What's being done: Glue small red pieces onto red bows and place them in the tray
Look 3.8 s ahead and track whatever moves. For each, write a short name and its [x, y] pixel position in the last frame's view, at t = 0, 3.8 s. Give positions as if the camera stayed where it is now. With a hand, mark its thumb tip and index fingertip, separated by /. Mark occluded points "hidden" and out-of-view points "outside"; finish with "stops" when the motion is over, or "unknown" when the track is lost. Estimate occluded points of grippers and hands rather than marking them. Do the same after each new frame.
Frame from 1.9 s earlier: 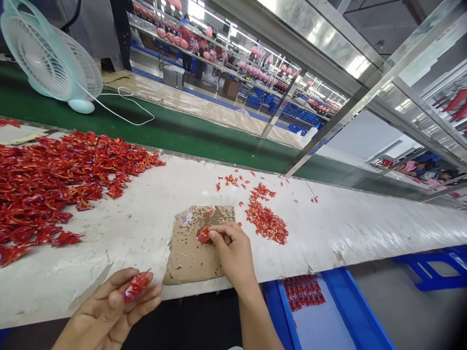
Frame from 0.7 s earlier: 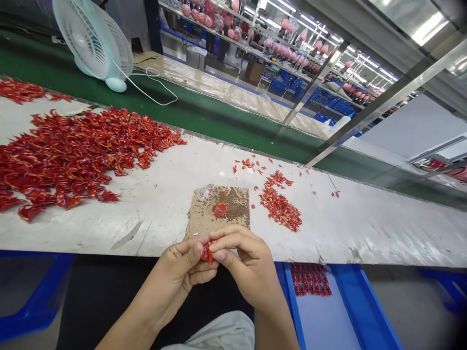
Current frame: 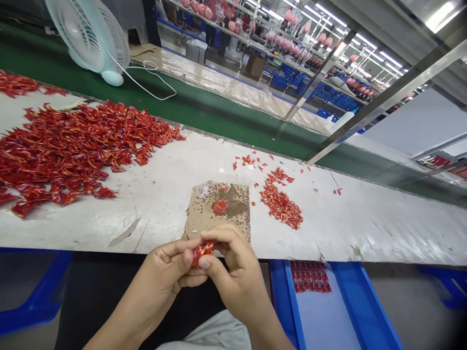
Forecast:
left hand: [196, 248]/[203, 243] [152, 193]/[152, 184]
right hand: [203, 255]/[204, 236] [243, 205]/[241, 202]

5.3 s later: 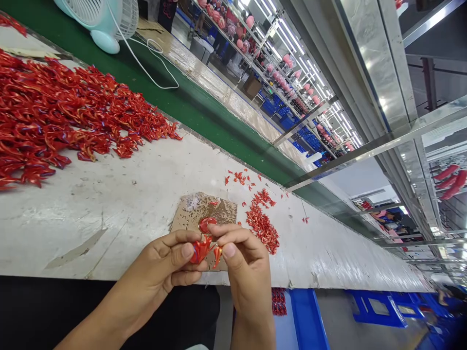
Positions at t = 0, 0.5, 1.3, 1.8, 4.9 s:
red bow: [200, 250] [195, 260] [198, 260] [205, 253] hidden
small red piece: [217, 254] [199, 264] [204, 256] [209, 252] hidden
right hand: [224, 246]/[219, 245] [207, 255]/[202, 255] [205, 255]/[204, 248] [208, 260]/[212, 242] [278, 243]/[274, 236]

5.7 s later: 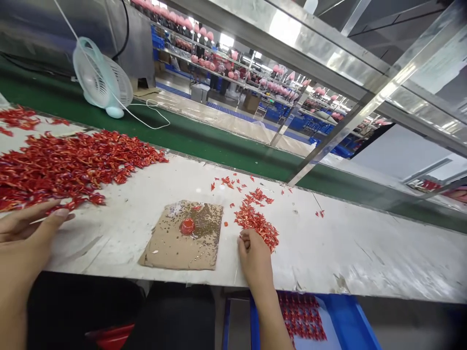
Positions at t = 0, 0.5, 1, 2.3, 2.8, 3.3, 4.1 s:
red bow: hidden [110, 205] [122, 211] [150, 239] [134, 253] [136, 260] [146, 266]
small red piece: hidden [200, 232] [180, 226] [155, 237] [129, 254] hidden hidden
right hand: [243, 240]/[238, 234] [201, 230]/[201, 227] [185, 222]/[183, 223] [160, 229]/[158, 230] [135, 246]/[133, 247] [138, 252]/[133, 252] [140, 265]/[141, 263]

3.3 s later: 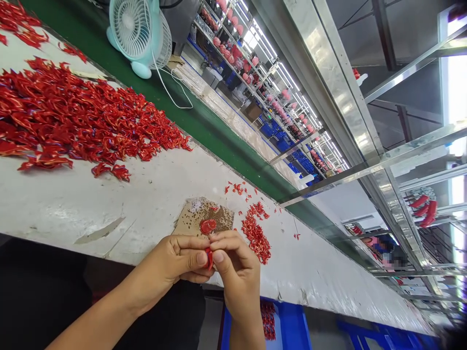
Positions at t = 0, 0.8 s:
right hand: [214, 251]/[211, 251] [214, 263]/[212, 262]

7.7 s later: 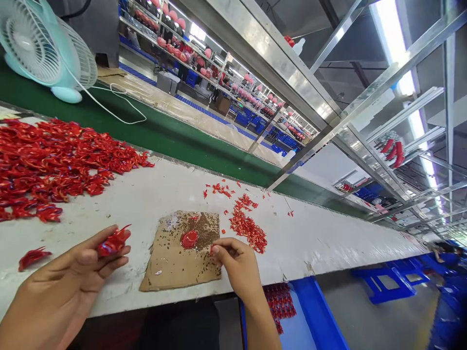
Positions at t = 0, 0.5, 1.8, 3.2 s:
red bow: [114, 242] [132, 250] [165, 275] [177, 285]
small red piece: [212, 250] [191, 240] [166, 280] hidden
left hand: [95, 247]/[109, 237] [127, 256]/[125, 244] [168, 268]/[180, 251] [181, 288]/[188, 275]
right hand: [215, 248]/[212, 246] [197, 237]/[193, 235] [170, 274]/[167, 271] [182, 292]/[175, 289]

